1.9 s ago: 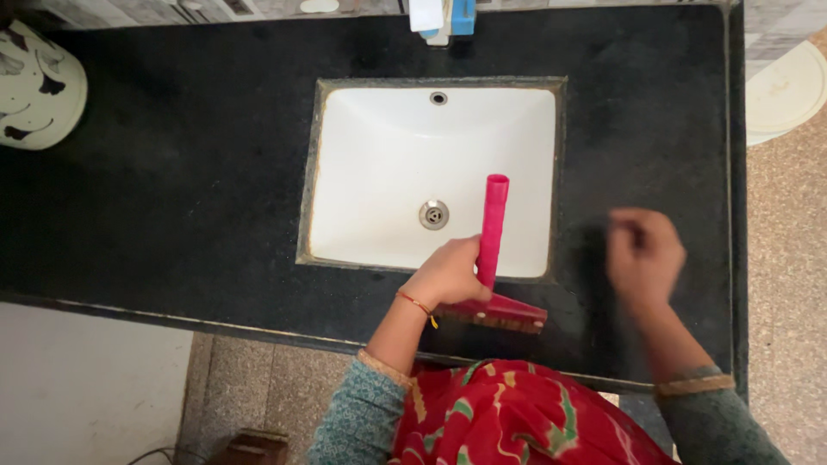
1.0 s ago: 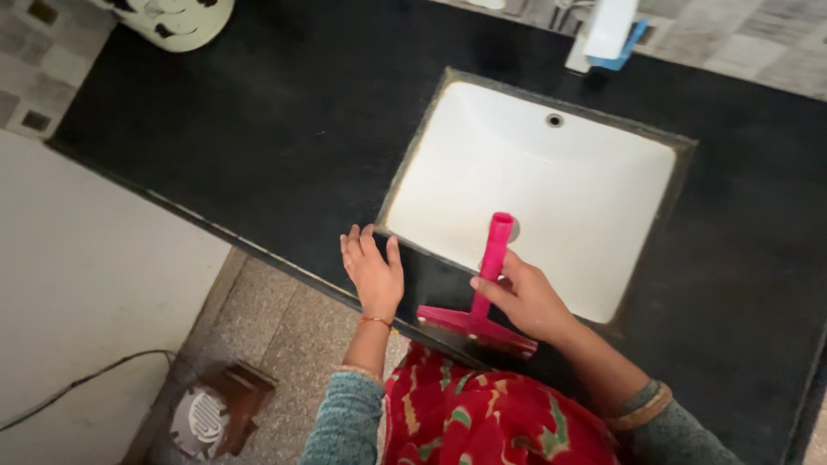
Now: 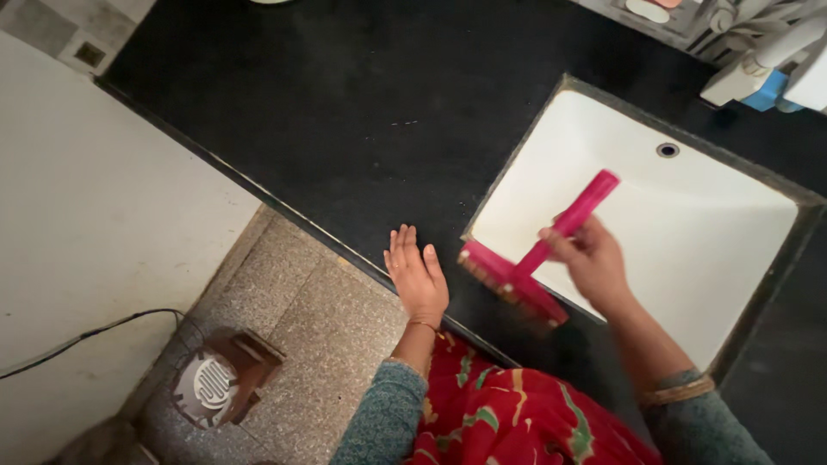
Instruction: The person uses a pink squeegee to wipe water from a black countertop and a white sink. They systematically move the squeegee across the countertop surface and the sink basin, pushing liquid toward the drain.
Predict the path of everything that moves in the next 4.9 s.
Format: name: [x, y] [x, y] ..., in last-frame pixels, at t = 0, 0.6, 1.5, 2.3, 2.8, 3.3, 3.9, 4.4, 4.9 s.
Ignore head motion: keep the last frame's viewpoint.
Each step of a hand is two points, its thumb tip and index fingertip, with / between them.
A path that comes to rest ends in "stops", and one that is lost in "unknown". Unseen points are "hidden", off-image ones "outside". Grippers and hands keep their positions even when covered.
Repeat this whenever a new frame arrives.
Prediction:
pink squeegee: [544, 251] [493, 231] [462, 214] [387, 178] [387, 128] [401, 122] [227, 80] [219, 63] [149, 40]
left hand: [429, 246]/[413, 227] [442, 244]/[413, 220] [468, 243]/[452, 203] [388, 184]/[395, 167] [388, 135]/[387, 111] [399, 124]/[398, 100] [233, 80]/[227, 67] [226, 61]/[213, 58] [151, 29]/[126, 6]
right hand: [549, 233]/[555, 220] [497, 218]/[506, 209] [456, 216]/[468, 210] [445, 278]/[444, 255] [445, 278]/[445, 257] [441, 277]/[440, 256] [381, 172]/[388, 150] [385, 178]/[397, 155] [397, 178]/[408, 159]

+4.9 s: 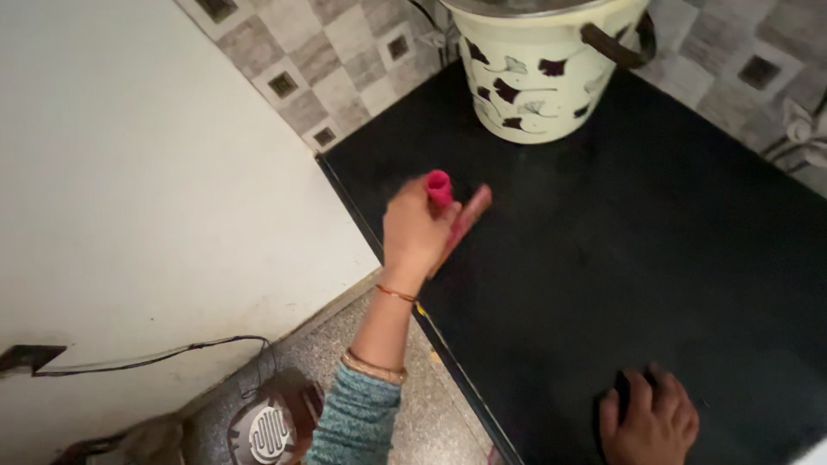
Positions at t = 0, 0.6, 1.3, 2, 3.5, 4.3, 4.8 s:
pink squeegee: [448, 213] [370, 119] [439, 148] [396, 105] [427, 162] [498, 182] [583, 219]
left hand: [456, 205]/[442, 180] [378, 129]/[369, 116] [446, 161]/[441, 150] [398, 112]/[398, 104] [440, 170]/[436, 154] [514, 192]/[514, 183] [601, 245]/[604, 240]
right hand: [615, 390]/[632, 373] [606, 386]/[621, 382] [603, 389]/[624, 375] [610, 390]/[625, 380] [602, 384]/[625, 369] [597, 378]/[613, 363] [597, 374]/[616, 357]

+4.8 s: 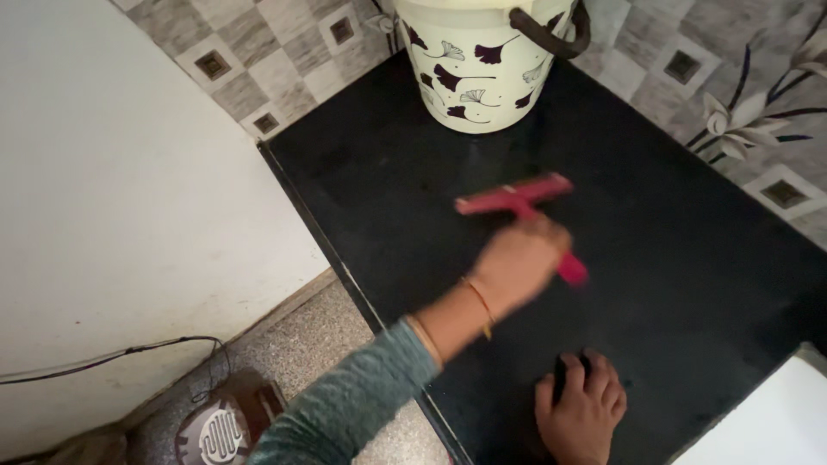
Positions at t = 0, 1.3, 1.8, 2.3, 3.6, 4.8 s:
pink squeegee: [532, 222] [592, 263] [586, 282] [612, 295] [651, 201] [647, 162]
left hand: [550, 249]/[552, 244] [628, 316]/[626, 295] [598, 334]/[606, 295] [570, 359]/[532, 320] [554, 368]/[527, 337] [544, 361]/[515, 330]
right hand: [550, 377]/[568, 359] [542, 384]/[573, 356] [656, 351]/[624, 339] [661, 332]/[658, 304] [696, 224]/[697, 202] [692, 174]/[691, 160]

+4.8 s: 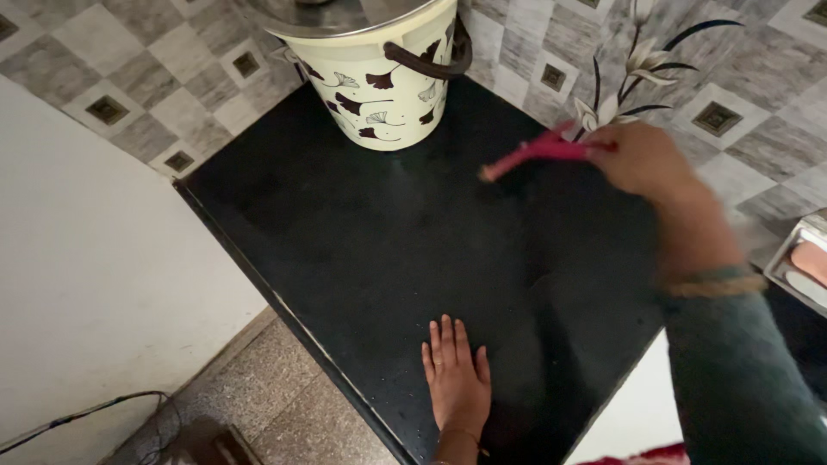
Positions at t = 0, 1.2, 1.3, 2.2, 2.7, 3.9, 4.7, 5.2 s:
pink squeegee: [553, 150] [552, 178] [544, 177] [624, 216] [637, 267] [612, 315] [450, 190] [552, 314]
left hand: [482, 346]/[455, 321] [476, 342]/[449, 316] [476, 341]/[449, 316] [471, 338]/[445, 313] stops
right hand: [590, 157]/[590, 144] [587, 197]/[587, 182] [577, 198]/[577, 183] [661, 245]/[664, 228] [682, 305]/[685, 285] [681, 360]/[675, 342] [476, 222]/[476, 200] [601, 346]/[597, 321]

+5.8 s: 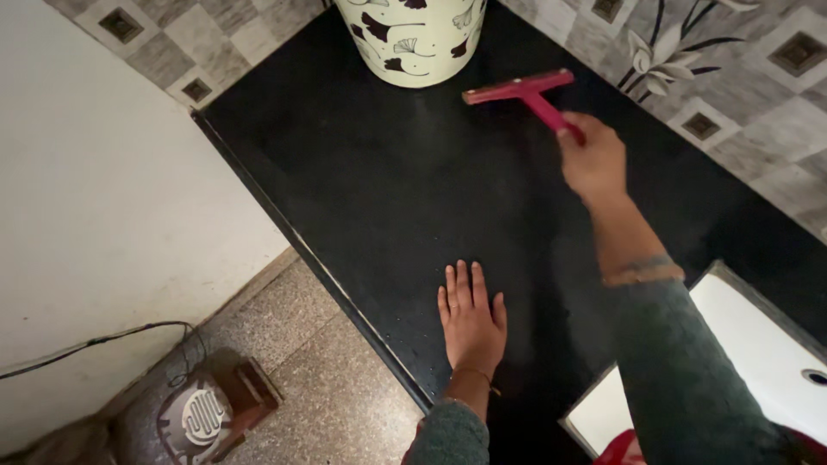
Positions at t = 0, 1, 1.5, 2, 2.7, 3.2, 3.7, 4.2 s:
pink squeegee: [540, 106] [569, 255] [538, 155] [557, 186] [502, 193] [461, 192] [581, 252] [501, 181]
left hand: [498, 294]/[473, 265] [495, 292]/[466, 261] [496, 293]/[469, 264] [493, 293]/[468, 265] [498, 293]/[466, 262] [502, 292]/[470, 262] [517, 296]/[461, 261] [519, 296]/[464, 259]
right hand: [563, 131]/[568, 116] [614, 293]/[612, 269] [564, 176]/[573, 160] [578, 198]/[595, 200] [522, 198]/[528, 189] [479, 203]/[481, 190] [608, 258]/[610, 242] [520, 186]/[523, 177]

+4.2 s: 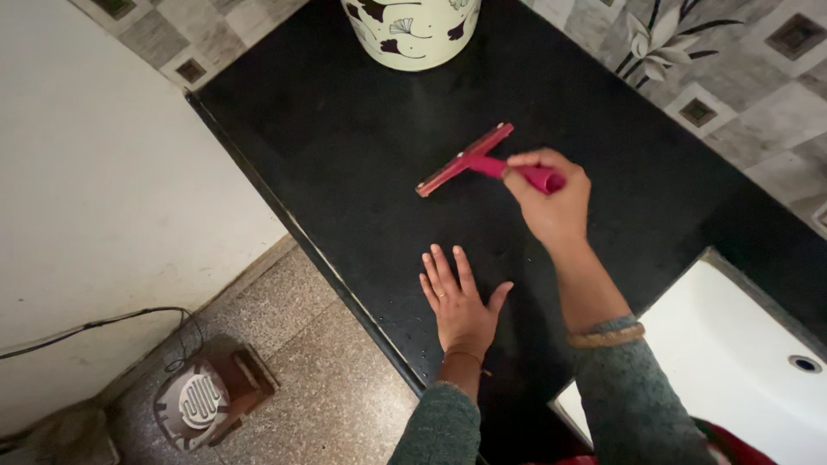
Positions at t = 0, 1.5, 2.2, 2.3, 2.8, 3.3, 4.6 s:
pink squeegee: [488, 167] [628, 149] [704, 176] [705, 169] [713, 229] [693, 183] [592, 195]
left hand: [508, 283]/[453, 247] [520, 289]/[455, 247] [515, 285]/[452, 249] [516, 285]/[453, 247] [513, 282]/[454, 247] [514, 283]/[455, 248] [525, 292]/[463, 252]
right hand: [508, 171]/[511, 162] [644, 156]/[651, 154] [721, 179]/[731, 178] [722, 172]/[726, 172] [736, 232]/[739, 237] [718, 187]/[727, 180] [613, 201]/[617, 197]

